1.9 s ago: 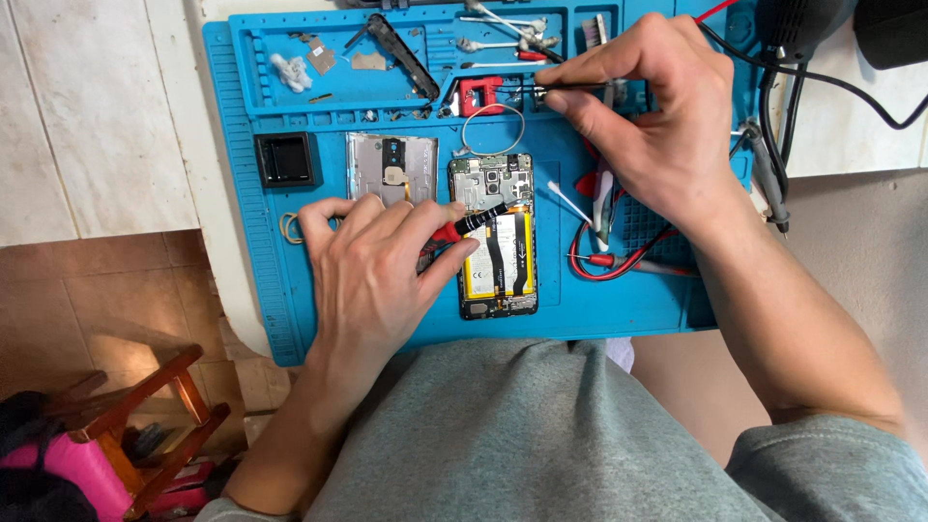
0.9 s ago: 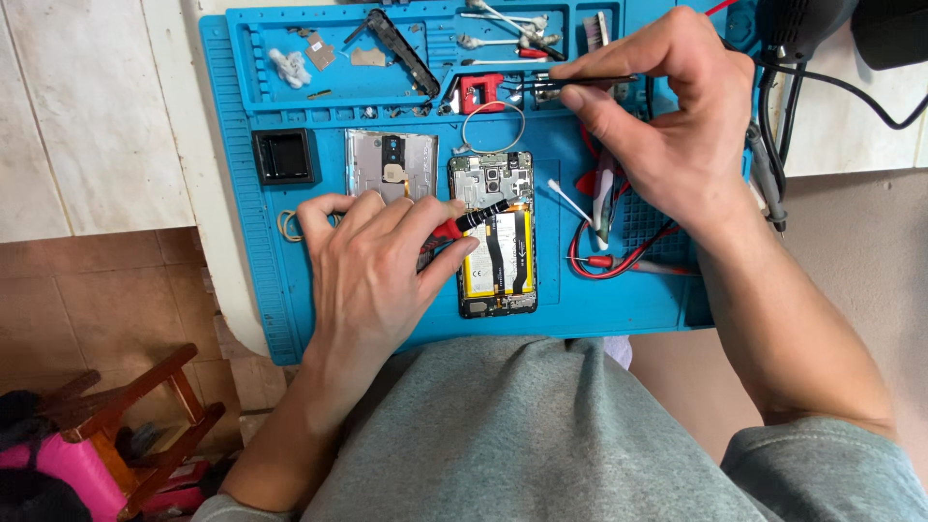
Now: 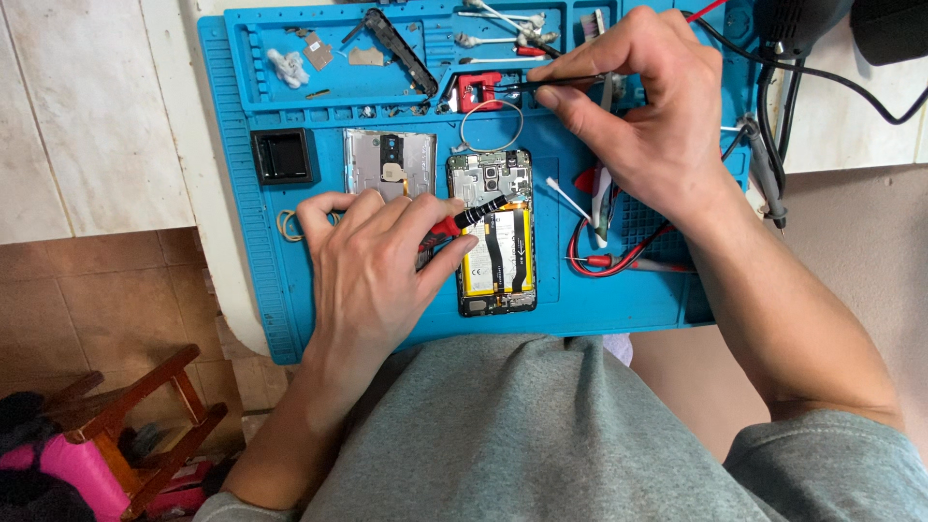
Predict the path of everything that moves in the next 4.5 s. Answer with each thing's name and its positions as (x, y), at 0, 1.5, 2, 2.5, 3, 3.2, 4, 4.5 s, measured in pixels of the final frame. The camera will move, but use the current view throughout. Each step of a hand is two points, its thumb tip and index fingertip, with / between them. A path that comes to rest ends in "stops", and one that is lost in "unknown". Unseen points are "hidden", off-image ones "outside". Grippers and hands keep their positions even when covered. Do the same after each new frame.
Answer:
red and black precision screwdriver: (444, 228) (442, 227) (456, 262) (464, 260) (462, 255) (461, 254) (464, 233) (439, 227)
black tweezers: (563, 83) (625, 85) (666, 168) (657, 175) (673, 173) (669, 175) (607, 190) (663, 145)
tiny screw: hidden (523, 120) (554, 165) (588, 212) (585, 206) (580, 206) (567, 184) hidden
left hand: (479, 235)/(456, 213) (477, 235)/(454, 214) (494, 274)/(485, 222) (501, 267)/(492, 212) (501, 251)/(491, 211) (502, 251)/(492, 211) (535, 241)/(525, 218) (484, 229)/(475, 231)
right hand: (540, 86)/(565, 79) (610, 91)/(655, 75) (689, 165)/(693, 150) (678, 175)/(682, 163) (689, 170)/(705, 176) (686, 172)/(701, 173) (614, 185)/(627, 179) (652, 146)/(695, 118)

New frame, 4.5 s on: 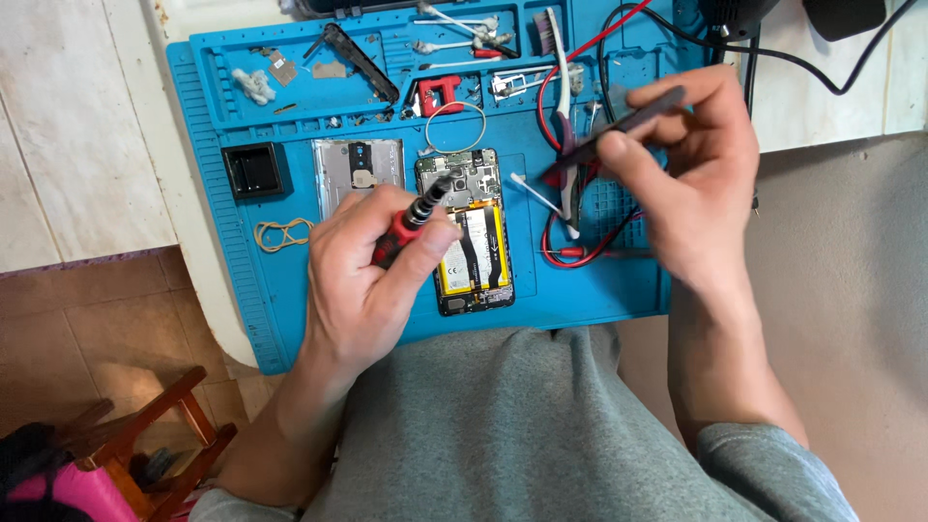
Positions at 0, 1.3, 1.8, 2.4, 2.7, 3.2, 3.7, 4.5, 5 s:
red and black precision screwdriver: (402, 229) (604, 217) (677, 237) (681, 255) (675, 267) (653, 237) (604, 177) (486, 170) (480, 174)
tiny screw: hidden hidden (439, 257) (473, 267) (471, 261) (470, 259) hidden hidden hidden
left hand: (444, 228)/(439, 231) (319, 246)/(332, 231) (430, 263)/(429, 248) (470, 261)/(457, 256) (469, 244)/(460, 250) (472, 240)/(460, 253) (432, 231)/(406, 189) (427, 237)/(414, 210) (426, 235)/(412, 212)
right hand: (605, 137)/(642, 107) (682, 245)/(717, 195) (867, 258)/(846, 186) (877, 282)/(850, 208) (841, 317)/(825, 222) (718, 278)/(791, 178) (638, 186)/(718, 120) (503, 180)/(527, 124) (493, 185)/(514, 127)

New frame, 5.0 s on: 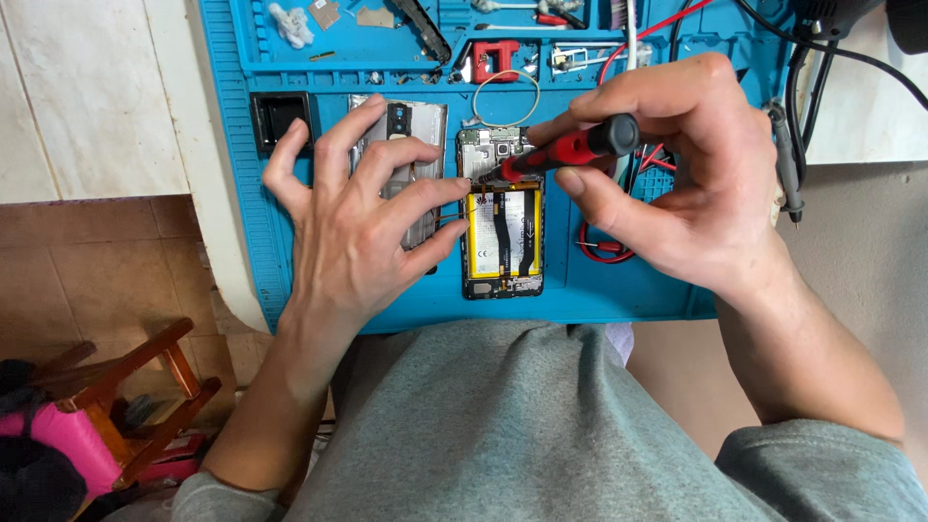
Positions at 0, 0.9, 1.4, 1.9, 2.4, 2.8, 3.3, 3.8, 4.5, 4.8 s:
red and black precision screwdriver: (551, 155) (538, 163) (626, 157) (650, 176) (671, 185) (711, 184) (727, 241) (725, 251) (721, 236) (724, 231)
tiny screw: hidden hidden hidden hidden (491, 224) (496, 243) (503, 271) (509, 264) (511, 246) (515, 250)
left hand: (467, 213)/(458, 188) (464, 212)/(455, 192) (481, 236)/(469, 190) (501, 214)/(483, 203) (498, 214)/(483, 214) (470, 237)/(480, 243) (490, 270)/(498, 257) (492, 261)/(498, 248) (498, 239)/(503, 234) (508, 247)/(495, 235)
right hand: (563, 169)/(601, 107) (552, 176)/(584, 114) (671, 158)/(746, 87) (701, 185)/(783, 104) (732, 204)/(800, 111) (794, 199)/(861, 113) (792, 268)/(808, 193) (812, 291)/(781, 217) (758, 259)/(732, 195) (766, 254)/(744, 188)

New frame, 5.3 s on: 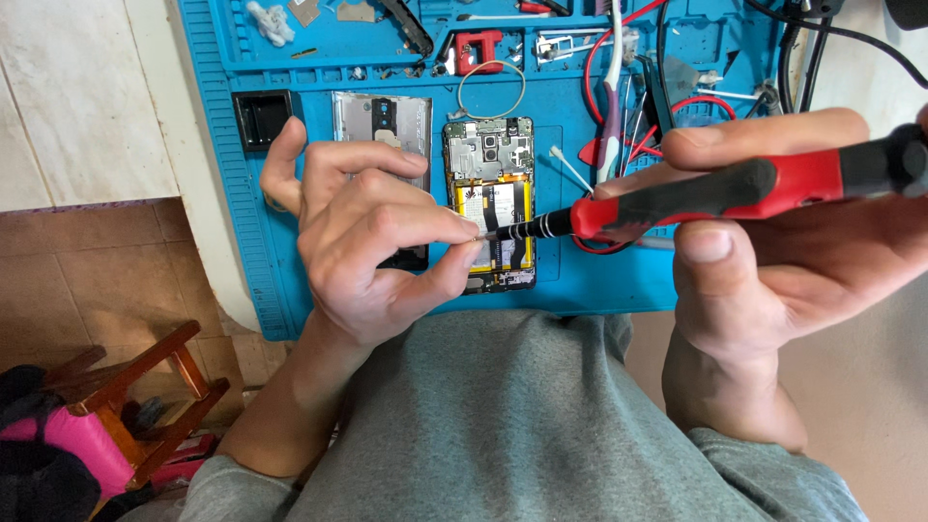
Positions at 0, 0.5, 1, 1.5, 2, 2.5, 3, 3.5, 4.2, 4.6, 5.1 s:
red and black precision screwdriver: (682, 200) (564, 138) (515, 139) (501, 148) (452, 184) (456, 180) (452, 176) (463, 183) (470, 185) (471, 181) (468, 189)
left hand: (470, 228)/(468, 237) (469, 214)/(443, 182) (467, 212)/(443, 180) (465, 217)/(439, 184) (466, 218)/(441, 182) (471, 221)/(442, 183) (463, 226)/(437, 186) stops
right hand: (703, 213)/(760, 137) (582, 152)/(676, 80) (523, 156)/(557, 94) (509, 167)/(538, 113) (465, 207)/(474, 182) (462, 214)/(498, 169) (470, 215)/(485, 176) (471, 215)/(492, 181) (471, 207)/(488, 189) (474, 204)/(486, 191) (474, 210)/(481, 195)

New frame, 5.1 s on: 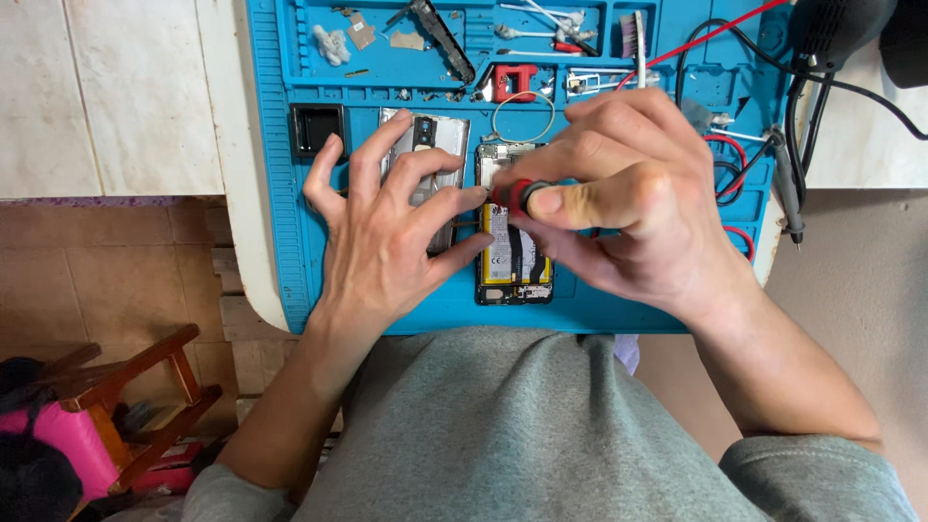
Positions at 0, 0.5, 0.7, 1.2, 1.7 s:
red and black precision screwdriver: (518, 196) (516, 198) (585, 170) (720, 171) (703, 171)
left hand: (495, 233)/(471, 200) (499, 233)/(477, 196) (497, 238)/(468, 185) (494, 227)/(473, 193) (499, 222)/(478, 179)
right hand: (520, 216)/(532, 201) (505, 219)/(534, 202) (577, 188)/(657, 148) (750, 175)/(869, 151) (730, 172)/(850, 147)

